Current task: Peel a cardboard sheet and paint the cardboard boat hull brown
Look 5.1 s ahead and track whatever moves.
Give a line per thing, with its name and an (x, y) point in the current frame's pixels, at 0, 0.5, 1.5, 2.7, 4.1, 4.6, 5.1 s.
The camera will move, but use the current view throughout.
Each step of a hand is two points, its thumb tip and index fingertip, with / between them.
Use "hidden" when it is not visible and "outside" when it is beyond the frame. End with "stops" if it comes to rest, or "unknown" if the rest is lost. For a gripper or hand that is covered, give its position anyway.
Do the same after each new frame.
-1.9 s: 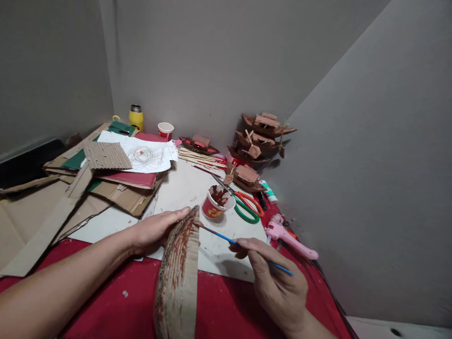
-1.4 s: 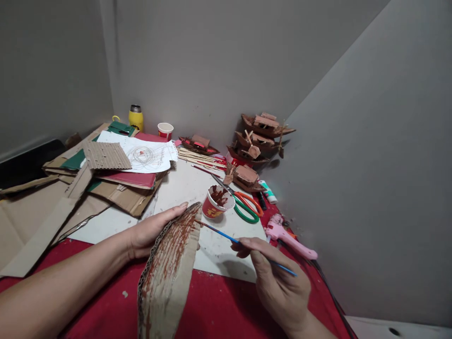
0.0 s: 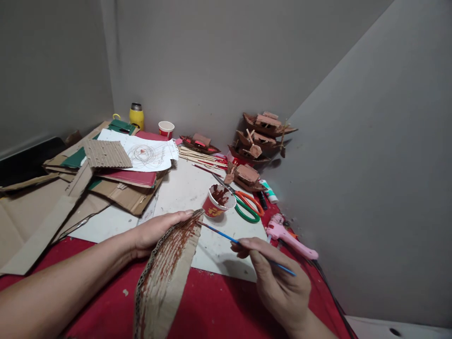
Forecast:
cardboard boat hull: (165, 278) (167, 281) (173, 281) (181, 280) (181, 277) (179, 278) (178, 279)
blue paintbrush: (246, 248) (238, 252) (252, 254) (248, 261) (253, 261) (247, 262) (251, 261)
left hand: (195, 213)/(206, 224) (198, 215)/(208, 228) (200, 218)/(210, 229) (189, 215)/(198, 216) (195, 218)/(207, 220) (195, 216)/(208, 219) (198, 219)/(210, 222)
right hand: (250, 255)/(243, 244) (244, 259)/(236, 251) (257, 260)/(249, 251) (255, 263)/(245, 255) (257, 266)/(251, 259) (254, 267)/(245, 259) (256, 263)/(246, 255)

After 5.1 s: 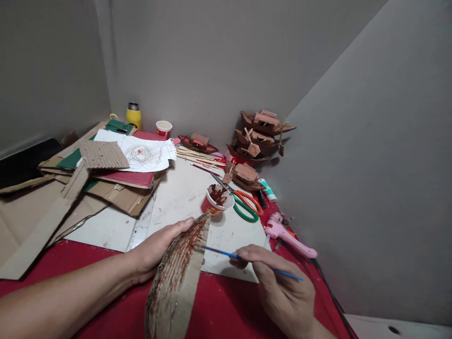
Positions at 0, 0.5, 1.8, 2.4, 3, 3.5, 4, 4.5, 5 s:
blue paintbrush: (249, 262) (247, 259) (232, 276) (231, 280) (239, 282) (246, 261) (248, 273) (249, 265) (249, 275)
right hand: (254, 264)/(244, 256) (255, 263)/(244, 255) (247, 274)/(234, 275) (243, 275)/(231, 276) (249, 282)/(237, 284) (253, 262)/(242, 254) (253, 275)/(242, 271) (252, 267)/(243, 259) (252, 277)/(241, 273)

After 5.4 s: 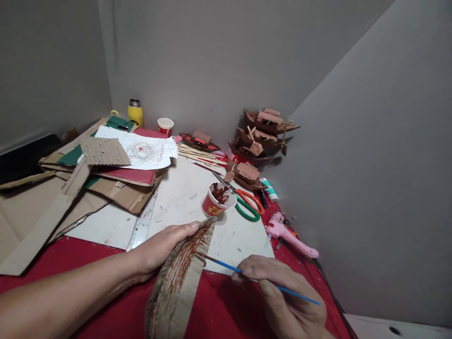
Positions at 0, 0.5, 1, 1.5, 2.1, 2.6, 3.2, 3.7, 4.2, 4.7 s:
cardboard boat hull: (176, 282) (176, 283) (176, 283) (176, 284) (176, 283) (176, 284) (176, 283) (176, 284) (174, 281) (169, 276)
blue paintbrush: (256, 278) (245, 282) (242, 289) (256, 263) (255, 276) (242, 294) (242, 286) (249, 273) (289, 225) (245, 202)
left hand: (201, 226)/(216, 227) (202, 225)/(216, 227) (202, 226)/(215, 229) (202, 226)/(216, 230) (202, 226)/(217, 230) (204, 226)/(218, 230) (203, 227)/(217, 235) (203, 226)/(218, 234) (196, 217)/(207, 221) (192, 212)/(205, 219)
right hand: (261, 281)/(247, 275) (253, 285)/(238, 281) (253, 291)/(236, 290) (257, 265)/(250, 257) (259, 277)/(250, 271) (253, 297)/(236, 294) (249, 289)/(236, 286) (257, 274)/(245, 270) (299, 228)/(292, 225) (238, 200)/(236, 204)

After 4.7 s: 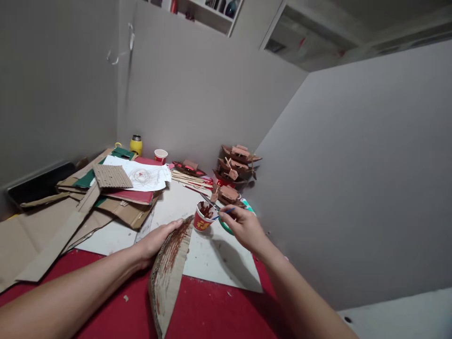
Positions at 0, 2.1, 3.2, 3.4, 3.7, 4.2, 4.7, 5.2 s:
cardboard boat hull: (169, 273) (174, 263) (172, 262) (172, 260) (174, 266) (174, 267) (174, 263) (183, 269)
blue paintbrush: (225, 214) (223, 263) (210, 272) (209, 270) (215, 259) (219, 255) (211, 253) (211, 252)
left hand: (186, 221)/(196, 227) (183, 219)/(192, 223) (185, 221)/(191, 222) (185, 220)/(192, 223) (186, 222)/(196, 225) (187, 223)/(198, 226) (189, 225)/(195, 227) (200, 242)/(211, 249)
right hand: (219, 213)/(219, 216) (226, 268)/(220, 257) (220, 273)/(212, 267) (219, 270)/(210, 269) (212, 259)/(205, 260) (214, 256)/(209, 257) (216, 247)/(211, 251) (212, 250)/(205, 251)

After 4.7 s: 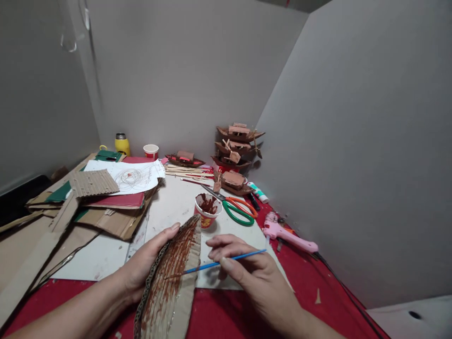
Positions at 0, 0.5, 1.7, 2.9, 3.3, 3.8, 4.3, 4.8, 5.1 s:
cardboard boat hull: (169, 284) (180, 295) (175, 275) (175, 275) (174, 272) (170, 266) (169, 265) (168, 264) (168, 261)
blue paintbrush: (215, 265) (216, 264) (253, 257) (221, 288) (281, 227) (240, 203) (224, 195) (242, 207) (251, 209)
left hand: (184, 230)/(193, 230) (200, 251)/(216, 258) (177, 224)/(203, 249) (179, 227)/(202, 242) (175, 223)/(198, 245) (171, 220)/(194, 239) (170, 217)/(191, 239) (170, 218)/(190, 237) (169, 216)/(189, 234)
right hand: (222, 257)/(216, 261) (216, 260)/(209, 261) (245, 257)/(243, 251) (222, 291)/(212, 286) (268, 222)/(268, 221) (243, 197)/(238, 202) (219, 189)/(218, 196) (246, 202)/(241, 203) (259, 204)/(252, 206)

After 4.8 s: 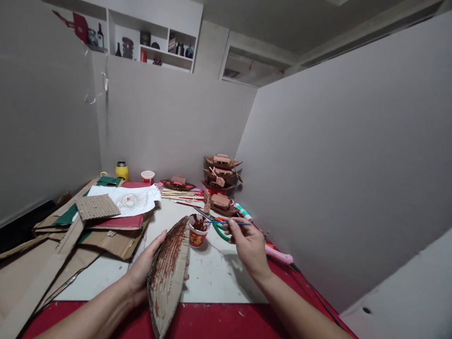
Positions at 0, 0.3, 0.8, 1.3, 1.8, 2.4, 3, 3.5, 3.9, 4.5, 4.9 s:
cardboard boat hull: (168, 275) (168, 273) (170, 279) (171, 276) (170, 277) (171, 277) (171, 281) (173, 285) stops
blue paintbrush: (227, 223) (234, 224) (210, 247) (201, 266) (203, 265) (205, 265) (207, 277) (207, 282) (210, 276) (208, 280) (216, 265)
left hand: (170, 234)/(186, 250) (168, 232)/(185, 249) (169, 235)/(189, 251) (172, 234)/(190, 245) (172, 234)/(190, 245) (172, 234)/(189, 244) (172, 236)/(190, 244) (173, 236)/(188, 241) (175, 238)/(190, 242) (176, 239)/(191, 241) (178, 240)/(194, 241)
right hand: (229, 219)/(227, 221) (238, 219)/(235, 223) (218, 243)/(212, 245) (208, 258)/(203, 263) (211, 258)/(204, 263) (212, 259)/(205, 263) (216, 277)/(205, 275) (215, 288)/(204, 278) (218, 281)/(206, 275) (217, 280)/(206, 277) (221, 265)/(211, 263)

